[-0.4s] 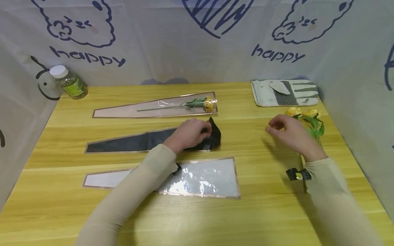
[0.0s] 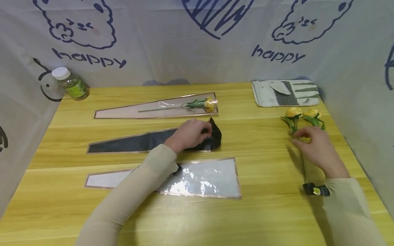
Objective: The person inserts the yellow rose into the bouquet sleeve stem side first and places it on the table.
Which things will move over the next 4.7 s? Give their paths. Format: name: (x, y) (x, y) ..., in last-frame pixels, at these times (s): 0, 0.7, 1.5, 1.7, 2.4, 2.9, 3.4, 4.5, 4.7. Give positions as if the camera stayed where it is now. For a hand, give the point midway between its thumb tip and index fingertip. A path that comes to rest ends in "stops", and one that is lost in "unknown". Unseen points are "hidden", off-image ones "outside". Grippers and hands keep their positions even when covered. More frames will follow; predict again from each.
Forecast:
yellow rose: (295, 131) (296, 137) (279, 123) (273, 116) (268, 96) (264, 94) (265, 95) (253, 101) (252, 101)
left hand: (209, 135) (208, 136) (208, 135) (208, 135) (209, 136) (209, 136) (209, 136) (213, 129) (213, 128)
right hand: (286, 137) (290, 151) (275, 139) (267, 133) (247, 117) (242, 112) (241, 111) (235, 112) (234, 112)

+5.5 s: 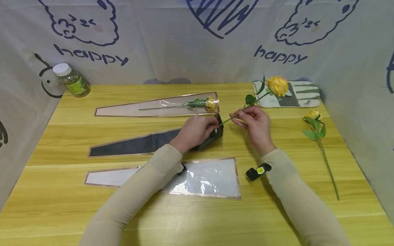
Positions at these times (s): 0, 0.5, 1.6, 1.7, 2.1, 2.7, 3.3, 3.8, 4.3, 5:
yellow rose: (254, 102) (253, 103) (248, 105) (248, 105) (246, 110) (243, 111) (238, 112) (236, 112) stops
left hand: (216, 126) (218, 124) (220, 122) (221, 121) (223, 120) (222, 121) (223, 120) (224, 120) (223, 120) (227, 118)

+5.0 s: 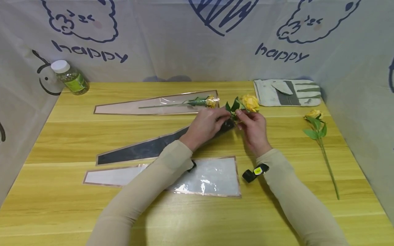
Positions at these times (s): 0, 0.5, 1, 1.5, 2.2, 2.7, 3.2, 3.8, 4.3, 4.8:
yellow rose: (234, 113) (235, 113) (234, 114) (233, 115) (231, 116) (228, 118) (225, 120) (225, 122) (218, 129) (215, 129)
right hand: (234, 111) (235, 110) (234, 110) (235, 111) (233, 112) (235, 110) (232, 115) (231, 117) (229, 122) (229, 121)

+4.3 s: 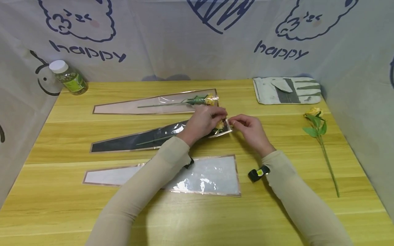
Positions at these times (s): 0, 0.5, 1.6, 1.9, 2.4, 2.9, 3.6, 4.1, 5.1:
white bouquet sleeve: (183, 178) (183, 178) (183, 178) (183, 178) (183, 178) (183, 178) (165, 182) (163, 180) (167, 176)
yellow rose: (215, 128) (213, 128) (210, 131) (208, 131) (194, 132) stops
left hand: (224, 116) (222, 119) (212, 131) (210, 130) (204, 130) (204, 162) (213, 180) (211, 174) (229, 162)
right hand: (228, 120) (228, 119) (223, 131) (223, 130) (233, 138) (238, 158) (234, 165) (231, 170) (230, 167)

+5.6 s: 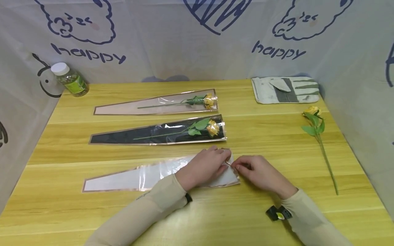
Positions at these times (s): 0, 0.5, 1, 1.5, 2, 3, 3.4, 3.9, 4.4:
white bouquet sleeve: (165, 171) (163, 171) (159, 170) stops
yellow rose: (318, 137) (318, 137) (318, 137) (318, 137) (318, 137) (317, 132) (310, 120) (301, 115) (305, 118)
right hand: (230, 165) (232, 165) (231, 164) (243, 153) (304, 133) (308, 140) (294, 131) (278, 133) (278, 133)

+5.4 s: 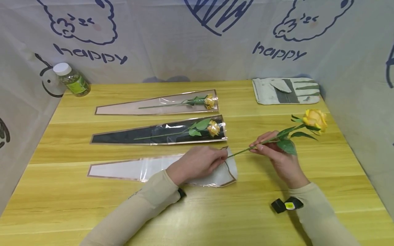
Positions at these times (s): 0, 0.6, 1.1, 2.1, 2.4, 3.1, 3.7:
yellow rose: (278, 137) (267, 141) (264, 141) (255, 142) (253, 143) (253, 143) (248, 142)
left hand: (221, 159) (222, 156) (222, 154) (224, 151) (224, 150) (224, 147) (225, 146)
right hand: (253, 143) (245, 145) (246, 140) (243, 140) (241, 141) (241, 141) (237, 140)

